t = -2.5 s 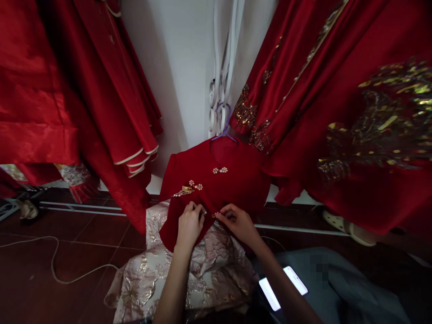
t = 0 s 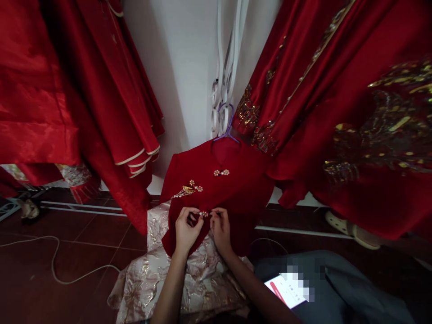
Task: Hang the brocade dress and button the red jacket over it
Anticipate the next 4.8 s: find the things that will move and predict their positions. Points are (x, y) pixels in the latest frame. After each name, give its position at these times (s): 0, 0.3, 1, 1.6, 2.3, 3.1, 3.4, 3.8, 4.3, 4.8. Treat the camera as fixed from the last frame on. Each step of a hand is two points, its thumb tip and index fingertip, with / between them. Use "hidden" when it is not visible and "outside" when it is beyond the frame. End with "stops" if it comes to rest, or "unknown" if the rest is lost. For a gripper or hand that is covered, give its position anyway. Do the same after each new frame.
red jacket with flower buttons: (215, 191) (215, 191) (215, 191) (215, 191) (216, 190) (222, 192) (227, 192) (228, 188) (226, 158) (230, 159)
left hand: (200, 217)/(200, 213) (202, 216)/(200, 214) (203, 216)/(200, 214) (198, 194)/(200, 201) (198, 185)/(200, 184) (228, 174)/(227, 172) (226, 174)/(229, 172) (190, 161)/(189, 144) (178, 160)/(180, 153) (178, 162)/(181, 156)
right hand: (214, 214)/(214, 213) (209, 217)/(210, 212) (209, 217)/(209, 213) (214, 218)/(213, 220) (214, 219)/(212, 219) (214, 219)/(213, 218) (233, 199)/(231, 195) (231, 157)/(246, 155) (255, 152)/(263, 151) (256, 165)/(271, 157)

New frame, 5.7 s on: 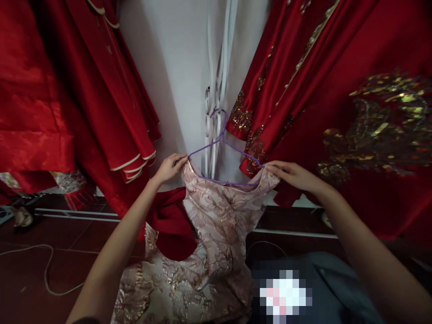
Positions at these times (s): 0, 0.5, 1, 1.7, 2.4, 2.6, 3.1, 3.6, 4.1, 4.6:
pink and gold brocade dress: (208, 248) (208, 250) (208, 254) (209, 256) (214, 256) (213, 255) (214, 254) (212, 254) (210, 250) (209, 250)
left hand: (186, 160)/(188, 156) (171, 163)/(170, 165) (189, 177)/(188, 167) (213, 192)/(216, 191) (222, 192)/(224, 190) (217, 191)/(219, 191) (226, 193)/(224, 193) (227, 189)/(226, 190) (176, 177)/(178, 179) (171, 176)/(173, 177)
right hand: (269, 170)/(262, 169) (279, 175)/(273, 167) (274, 214)/(267, 205) (301, 177)/(297, 173) (287, 161)/(279, 157) (299, 158)/(294, 151) (294, 144)/(293, 134) (266, 155)/(266, 151) (262, 153)/(266, 157) (262, 152)/(267, 156)

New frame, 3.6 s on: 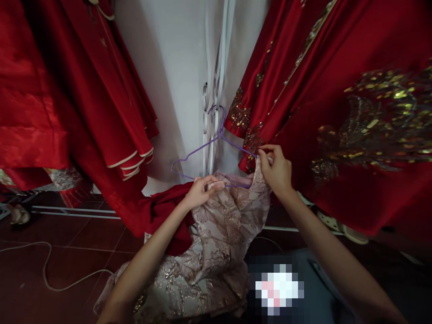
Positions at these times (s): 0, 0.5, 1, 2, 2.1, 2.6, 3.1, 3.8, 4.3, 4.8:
left hand: (223, 187)/(222, 187) (172, 175)/(174, 177) (168, 173)/(170, 174) (167, 174)/(170, 175) (167, 174)/(170, 176) (167, 174)/(170, 174) (167, 171)/(170, 173) (166, 173)/(168, 173) (183, 156)/(185, 156) (161, 187)/(161, 190)
right hand: (261, 153)/(262, 148) (257, 150)/(261, 155) (258, 150)/(263, 153) (257, 150)/(262, 153) (257, 149)/(262, 154) (257, 150)/(262, 154) (257, 149)/(261, 154) (258, 150)/(261, 156) (255, 152)/(257, 160) (253, 153)/(255, 161)

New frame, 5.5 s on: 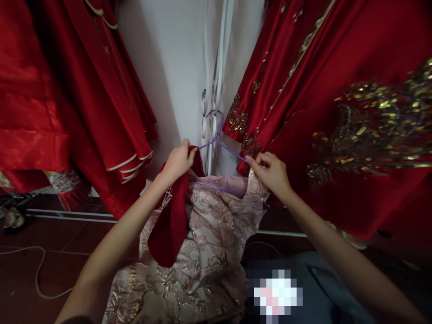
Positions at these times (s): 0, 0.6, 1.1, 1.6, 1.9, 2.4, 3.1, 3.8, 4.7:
red jacket with flower buttons: (173, 207) (172, 206) (173, 200) (198, 169) (213, 170) (209, 170) (207, 171) (207, 186) (206, 184)
left hand: (198, 151)/(194, 152) (184, 154)/(190, 158) (183, 153)/(185, 157) (183, 152)/(179, 159) (188, 160)/(185, 165) (195, 165)/(195, 167) (196, 174)/(194, 169) (209, 188)/(208, 183) (214, 191)/(215, 189)
right hand: (250, 158)/(260, 170) (211, 176)/(203, 176) (210, 182)/(208, 180) (256, 153)/(250, 148) (282, 151)/(292, 154) (240, 171)/(245, 170) (220, 177)/(221, 174) (219, 188)/(217, 182) (219, 187)/(216, 178)

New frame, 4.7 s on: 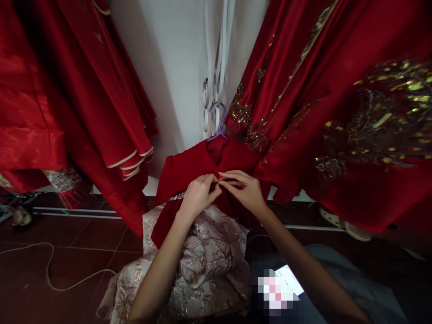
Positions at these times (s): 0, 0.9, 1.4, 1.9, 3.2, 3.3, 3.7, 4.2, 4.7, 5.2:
red jacket with flower buttons: (209, 180) (211, 179) (208, 180) (207, 187) (208, 191) stops
left hand: (218, 187)/(219, 185) (189, 204)/(183, 195) (197, 218)/(195, 218) (216, 216)/(220, 216) (192, 196)/(189, 190) (191, 195)/(188, 190) (191, 194)/(190, 189) (190, 193)/(187, 188) (197, 218)/(201, 213) (197, 215)/(198, 213)
right hand: (224, 183)/(220, 174) (228, 215)/(235, 200) (267, 195)/(264, 199) (229, 187)/(229, 196) (194, 194)/(196, 189) (195, 193)/(196, 188) (197, 190)/(195, 185) (197, 188)/(195, 184) (216, 222)/(216, 217) (215, 209)/(220, 207)

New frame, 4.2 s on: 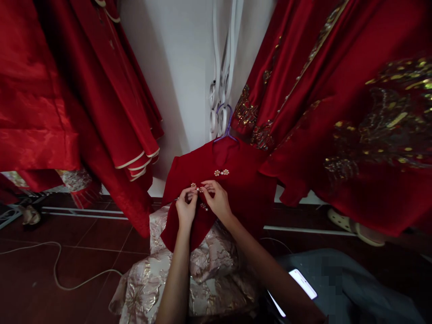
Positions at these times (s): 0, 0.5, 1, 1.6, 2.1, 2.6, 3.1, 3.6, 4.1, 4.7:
left hand: (197, 193)/(194, 189) (205, 218)/(209, 214) (205, 216)/(205, 214) (199, 213)/(198, 211) (202, 218)/(201, 212) (203, 219)/(205, 215) (197, 216)/(195, 211) (205, 219)/(204, 213) (205, 217)/(203, 215) (206, 216)/(204, 217)
right hand: (205, 188)/(203, 184) (224, 223)/(224, 219) (224, 210)/(228, 208) (208, 214)/(207, 209) (208, 214)/(206, 210) (210, 214)/(208, 212) (216, 215)/(215, 212) (213, 215)/(213, 209) (214, 212)/(211, 211) (211, 221)/(211, 209)

